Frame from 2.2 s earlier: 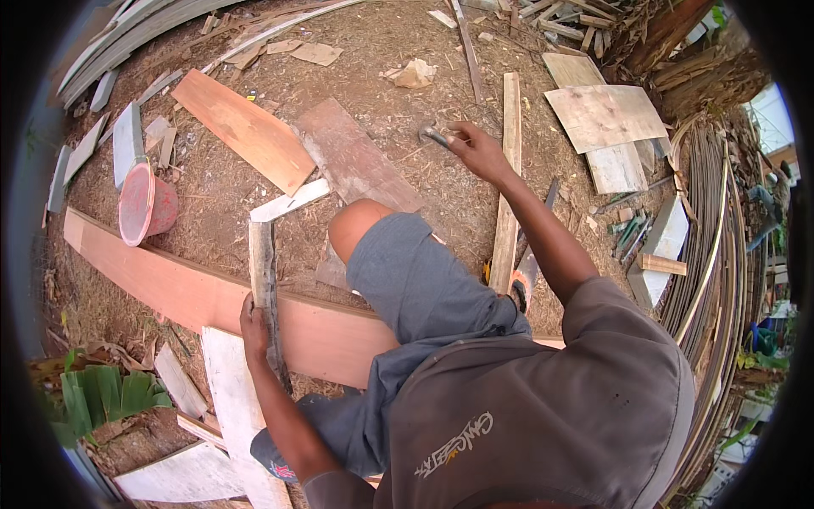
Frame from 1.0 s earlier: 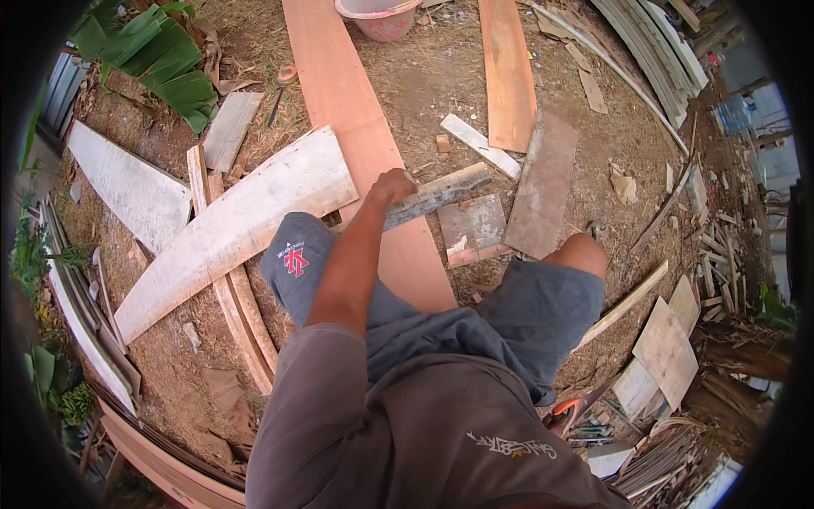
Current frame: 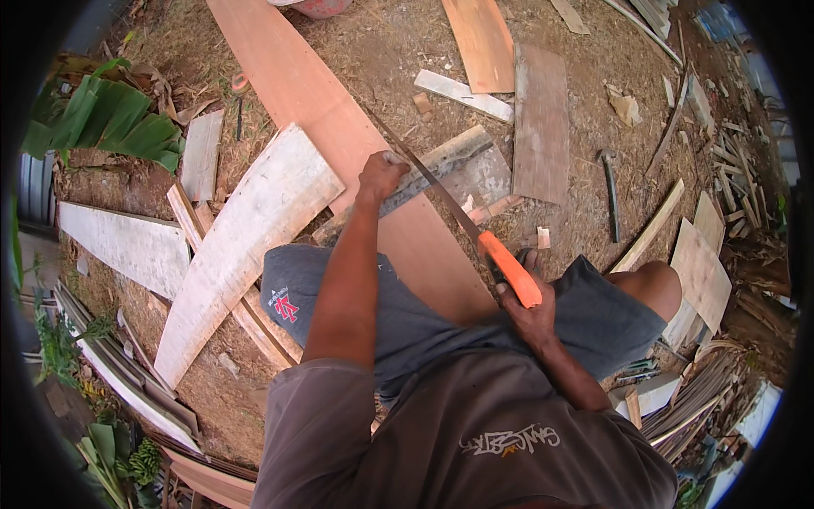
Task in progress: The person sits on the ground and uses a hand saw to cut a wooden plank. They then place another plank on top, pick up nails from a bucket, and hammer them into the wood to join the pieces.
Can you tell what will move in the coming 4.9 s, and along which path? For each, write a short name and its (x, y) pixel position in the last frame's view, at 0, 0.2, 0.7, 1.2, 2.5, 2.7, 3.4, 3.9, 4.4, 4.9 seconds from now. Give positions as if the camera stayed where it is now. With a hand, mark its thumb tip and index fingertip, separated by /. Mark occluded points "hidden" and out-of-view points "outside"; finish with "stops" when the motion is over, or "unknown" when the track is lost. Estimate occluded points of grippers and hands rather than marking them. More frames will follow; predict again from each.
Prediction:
hand saw with orange handle: (468, 227) (466, 228) (462, 224) (469, 226) (473, 215) (492, 236) (461, 188) (454, 181) (454, 187) (462, 198)
left hand: (408, 168)/(402, 172) (409, 168)/(402, 172) (411, 168)/(405, 172) (415, 171)/(408, 167) (422, 195)/(401, 176) stops
right hand: (500, 288)/(503, 277) (497, 289)/(501, 280) (497, 288)/(503, 281) (503, 294)/(510, 281) (518, 292)/(526, 254) (534, 321)/(545, 278) (495, 245)/(498, 215) (493, 243)/(494, 218) (485, 243)/(490, 204) (493, 255)/(496, 217)

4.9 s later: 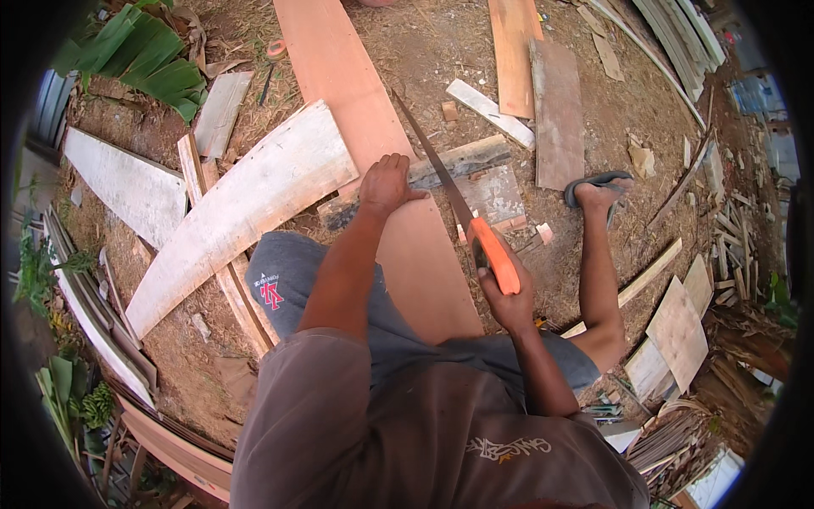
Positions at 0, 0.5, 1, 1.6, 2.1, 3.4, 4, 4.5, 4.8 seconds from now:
hand saw with orange handle: (463, 210) (494, 276) (465, 216) (463, 212) (527, 211) (519, 205) stops
right hand: (482, 273)/(493, 235) (515, 356)/(531, 314) (477, 280)/(492, 242) (473, 281)/(490, 243) (518, 278)/(542, 246) (542, 263)/(536, 271) (539, 263)/(535, 263) stops

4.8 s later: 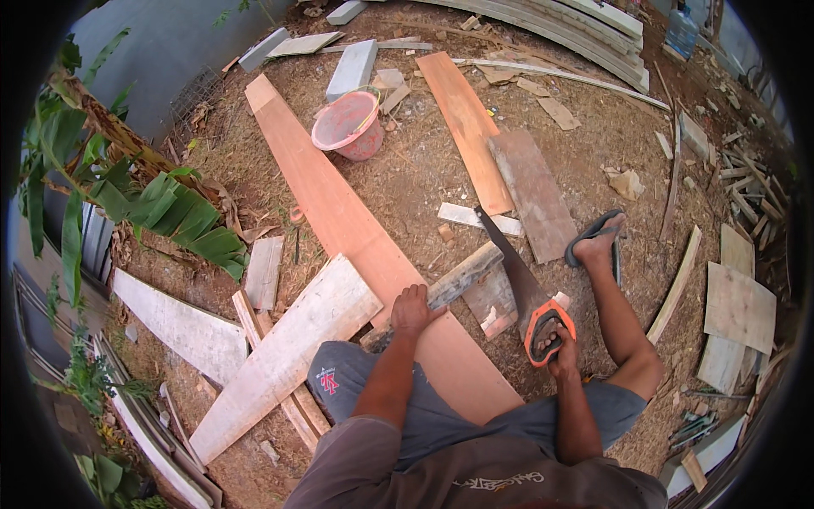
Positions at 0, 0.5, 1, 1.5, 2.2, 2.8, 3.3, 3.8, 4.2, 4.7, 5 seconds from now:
hand saw with orange handle: (521, 284) (522, 283) (521, 282) (527, 282) (497, 328) (465, 305) (491, 346) (476, 316) (481, 318) (473, 326) (476, 328)
weathered gray-stained wooden plank: (431, 295) (432, 295) (431, 295) (431, 296) (443, 294) (444, 294) (445, 295) (437, 286) (449, 302) (452, 309) (456, 311)
left hand: (446, 308)/(424, 293) (444, 308)/(424, 294) (446, 308)/(424, 292) (445, 308)/(424, 292) (445, 311)/(428, 292) (426, 286)/(421, 293) (423, 286)/(418, 294) (420, 282)/(417, 291) (426, 292)/(424, 303) (430, 294)/(427, 304) (433, 294)/(430, 304)
right hand: (559, 326)/(555, 327) (559, 326)/(555, 328) (558, 326)/(556, 327) (559, 325)/(558, 326) (532, 390)/(543, 362) (490, 355)/(499, 325) (518, 402)/(525, 372) (511, 362)/(515, 334) (512, 369)/(520, 337) (497, 374)/(505, 344) (503, 375)/(509, 348)

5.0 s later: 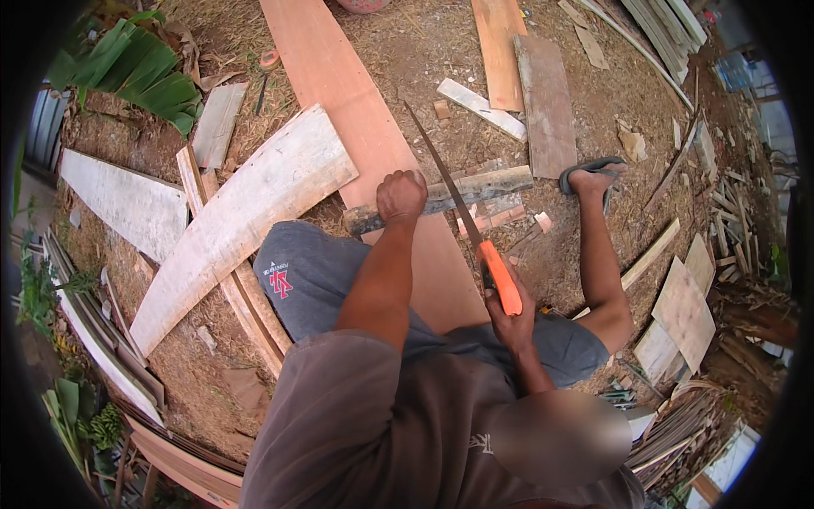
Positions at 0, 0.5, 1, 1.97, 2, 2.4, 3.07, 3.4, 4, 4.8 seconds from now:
hand saw with orange handle: (469, 227) (467, 234) (494, 254) (511, 309) (507, 300) (502, 284) (513, 302) (482, 237) (501, 271) (493, 253)
left hand: (417, 173)/(409, 184) (425, 185)/(417, 187) stops
right hand: (489, 289)/(501, 259) (484, 296)/(495, 270) (522, 321)/(531, 289) (534, 379)/(549, 345) (536, 382)/(550, 347) (532, 367)/(542, 336) (540, 379)/(555, 343) (506, 305)/(517, 271) (525, 339)/(537, 304) (520, 316)/(527, 284)

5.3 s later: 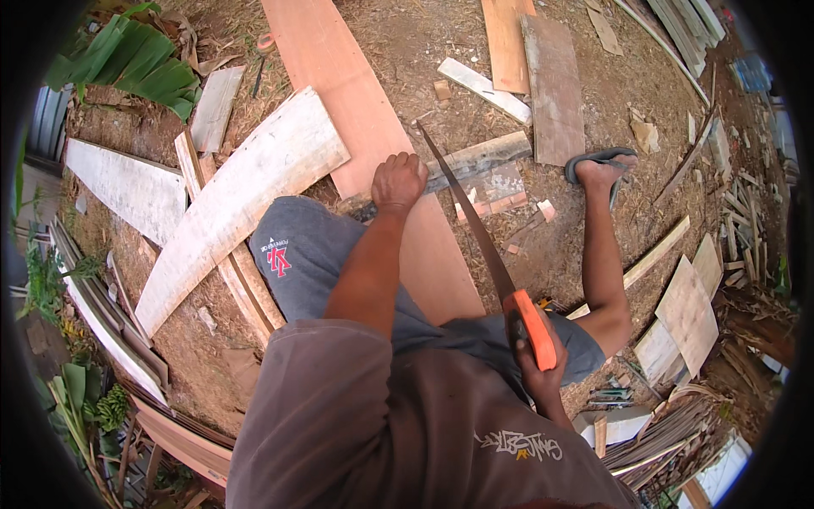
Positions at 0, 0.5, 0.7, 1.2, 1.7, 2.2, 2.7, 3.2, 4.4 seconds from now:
hand saw with orange handle: (496, 267) (502, 290) (462, 193) (462, 192) (466, 206) (480, 234) (496, 278) (502, 302) (479, 237)
right hand: (520, 340)/(533, 307) (525, 370)/(537, 338) (486, 255)/(494, 223) (484, 248)/(493, 217) (488, 270)/(496, 236) (503, 302)/(515, 270) (518, 356)/(531, 322) (511, 337)/(520, 303) (499, 304)/(509, 272)

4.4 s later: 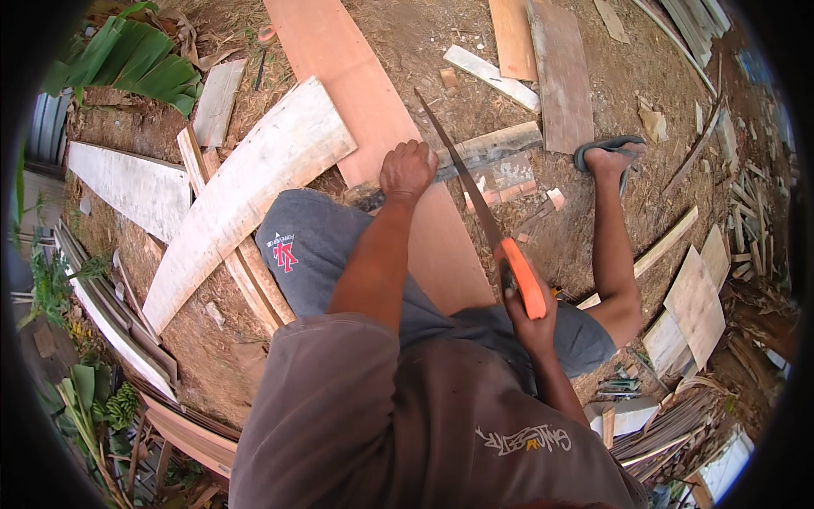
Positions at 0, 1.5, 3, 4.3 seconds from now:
hand saw with orange handle: (490, 227) (517, 306) (495, 258) (508, 278)
right hand: (510, 294)/(521, 262) (528, 374)/(546, 340) (510, 337)/(529, 299) (526, 363)/(546, 326)

